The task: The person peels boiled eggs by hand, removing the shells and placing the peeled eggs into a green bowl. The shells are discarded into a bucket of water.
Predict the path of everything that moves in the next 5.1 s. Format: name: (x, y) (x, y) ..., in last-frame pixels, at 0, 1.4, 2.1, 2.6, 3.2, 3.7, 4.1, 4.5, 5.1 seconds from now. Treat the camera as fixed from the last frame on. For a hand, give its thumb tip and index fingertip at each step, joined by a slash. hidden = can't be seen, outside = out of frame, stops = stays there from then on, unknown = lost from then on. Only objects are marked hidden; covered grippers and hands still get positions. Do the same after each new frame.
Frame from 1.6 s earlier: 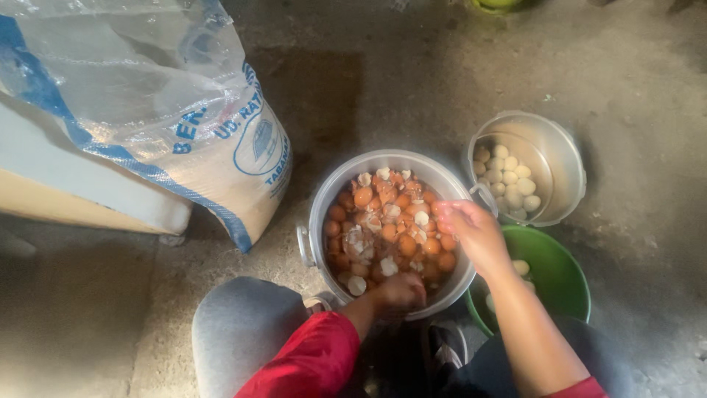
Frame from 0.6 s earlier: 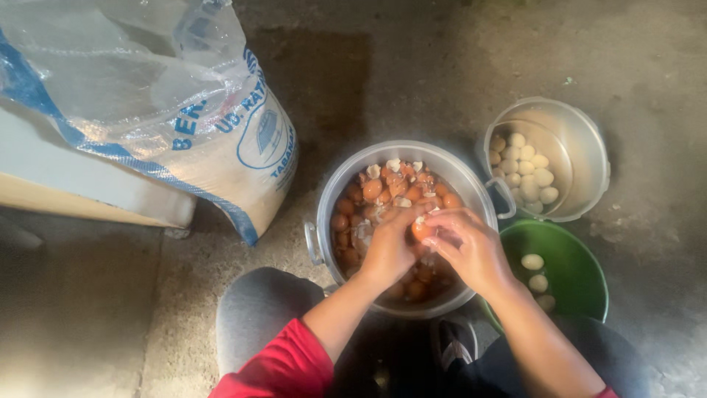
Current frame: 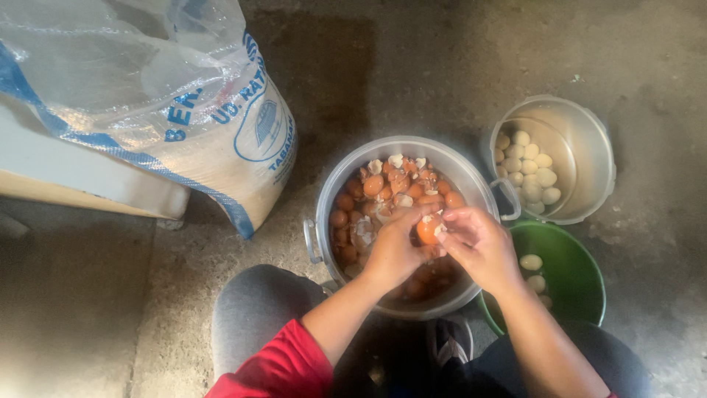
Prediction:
left hand: (443, 253)/(435, 205) (447, 254)/(441, 212) (440, 246)/(437, 203) (433, 241)/(433, 202) (445, 254)/(445, 206) (439, 252)/(437, 204) (442, 254)/(439, 208) (436, 247)/(435, 207) (442, 254)/(435, 214)
right hand: (444, 235)/(449, 218) (447, 236)/(445, 223) (455, 232)/(446, 211) (456, 234)/(448, 218) (446, 244)/(441, 211) (461, 230)/(455, 214) (445, 240)/(443, 217) (456, 237)/(452, 221) (442, 240)/(441, 225)

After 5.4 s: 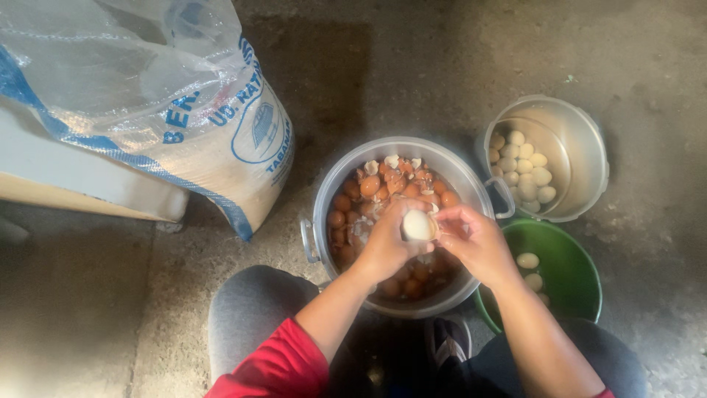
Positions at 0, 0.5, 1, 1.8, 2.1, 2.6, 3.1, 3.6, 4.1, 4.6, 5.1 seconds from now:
boiled egg: (416, 226) (404, 216) (408, 224) hidden hidden hidden (444, 249) hidden hidden hidden hidden
left hand: (432, 250)/(425, 209) (393, 199)/(412, 205) (398, 208)/(416, 218) (415, 245)/(402, 225) (402, 290)/(398, 267) (390, 285)/(386, 271) (419, 291)/(406, 283) (414, 297)/(404, 290) (426, 295)/(420, 288) (430, 261)/(421, 253) (437, 297)/(432, 289)
right hand: (441, 237)/(439, 220) (448, 223)/(447, 202) (425, 231)/(428, 218) (423, 218)/(416, 221) (413, 262)/(419, 247) (418, 250)/(419, 239) (433, 231)/(426, 225) (552, 181)/(525, 179) (466, 228)/(455, 218) (475, 222)/(459, 212) (468, 224)/(458, 212)

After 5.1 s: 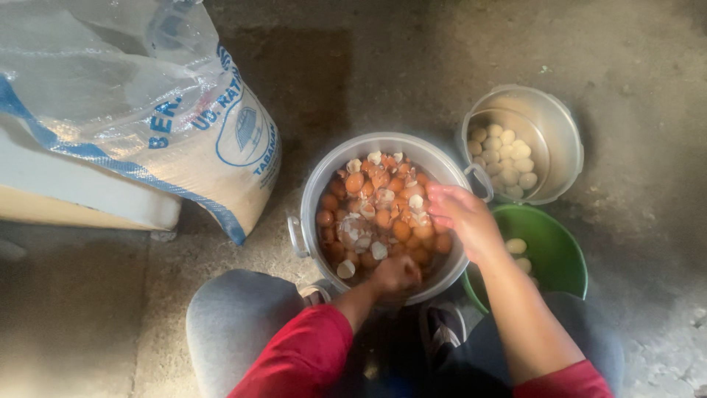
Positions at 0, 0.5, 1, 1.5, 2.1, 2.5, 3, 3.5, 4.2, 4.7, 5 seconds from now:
boiled egg: (397, 227) (397, 216) (390, 211) (390, 212) (389, 214) (389, 213) (391, 214) (395, 211) stops
left hand: (421, 277)/(418, 271) (399, 230)/(394, 198) (394, 227)/(390, 193) (398, 229)/(391, 197) (400, 231)/(391, 201) (400, 230)/(391, 200) (401, 231)/(390, 205) (400, 229)/(399, 203) (399, 216)/(394, 194) (387, 205)/(391, 192) (385, 201)/(397, 194)
right hand: (440, 200)/(431, 191) (403, 230)/(397, 207) (396, 223)/(401, 211) (399, 224)/(404, 212) (399, 224)/(404, 212) (400, 224)/(404, 212) (402, 226)/(409, 215) (412, 223)/(419, 216) (411, 215)/(406, 195) (427, 204)/(422, 193) (411, 209)/(405, 193)

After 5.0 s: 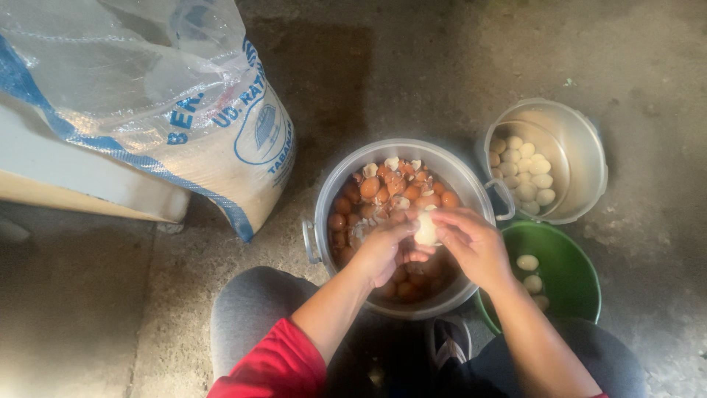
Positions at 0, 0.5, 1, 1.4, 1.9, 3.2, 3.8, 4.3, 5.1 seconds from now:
left hand: (414, 222)/(426, 213) (409, 216)/(421, 210) (407, 215)/(423, 211) (408, 217)/(424, 214) (409, 221)/(425, 216) (426, 243)/(427, 229) (415, 224)/(424, 222) (414, 222)/(422, 221) (401, 220)/(411, 222)
right hand: (442, 232)/(437, 215) (434, 241)/(438, 210) (439, 239)/(437, 212) (438, 248)/(434, 215) (436, 250)/(433, 218) (429, 251)/(424, 225) (454, 239)/(452, 222) (426, 250)/(428, 226) (423, 223)/(412, 213)

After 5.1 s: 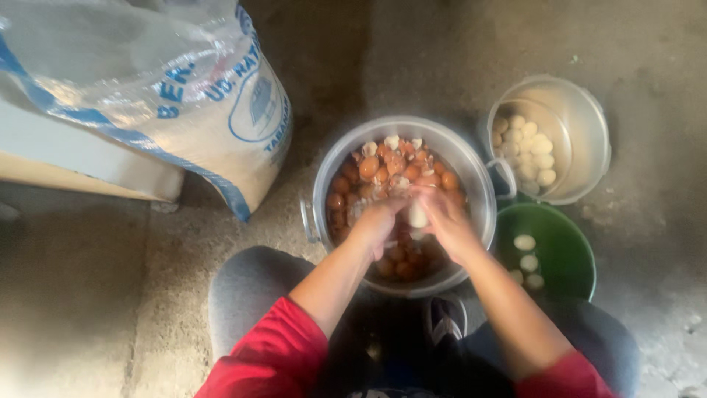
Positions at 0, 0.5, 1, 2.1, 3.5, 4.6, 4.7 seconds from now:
boiled egg: (418, 214) (423, 224) (428, 232) hidden hidden hidden hidden
boiled egg: hidden hidden hidden hidden (430, 215) (422, 203) (423, 203)
left hand: (402, 198)/(412, 200) (382, 220)/(379, 199) (362, 226)/(354, 212) (407, 287)/(401, 266) (439, 234)/(432, 204) (437, 224)/(431, 181) (438, 225)/(431, 183)
right hand: (424, 200)/(413, 191) (385, 258)/(373, 247) (442, 194)/(410, 209) (463, 214)/(447, 206) (452, 220)/(449, 201) (441, 210)/(444, 195) (441, 209)/(443, 195)

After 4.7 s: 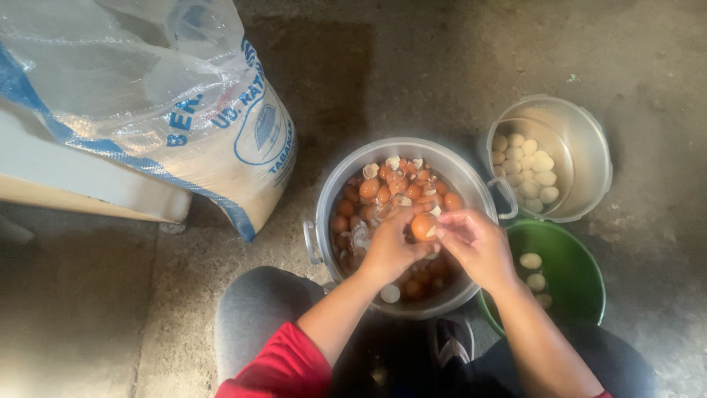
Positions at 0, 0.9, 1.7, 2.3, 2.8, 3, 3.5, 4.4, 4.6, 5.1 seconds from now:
boiled egg: (423, 227) (426, 233) (424, 226) (426, 224) (422, 221) (427, 224) (426, 225) (422, 227) (423, 228) (408, 216)
left hand: (438, 248)/(431, 206) (440, 255)/(430, 213) (439, 249)/(429, 199) (436, 248)/(429, 201) (431, 237)/(429, 201) (426, 238)/(424, 204) (439, 251)/(427, 207) (435, 249)/(430, 211) (437, 250)/(432, 212) (406, 207)/(418, 211)
right hand: (441, 232)/(443, 218) (442, 236)/(438, 220) (440, 234)/(439, 205) (452, 226)/(447, 212) (445, 232)/(440, 209) (448, 232)/(441, 210) (439, 242)/(438, 209) (440, 238)/(441, 214) (442, 238)/(441, 218) (463, 231)/(462, 204)

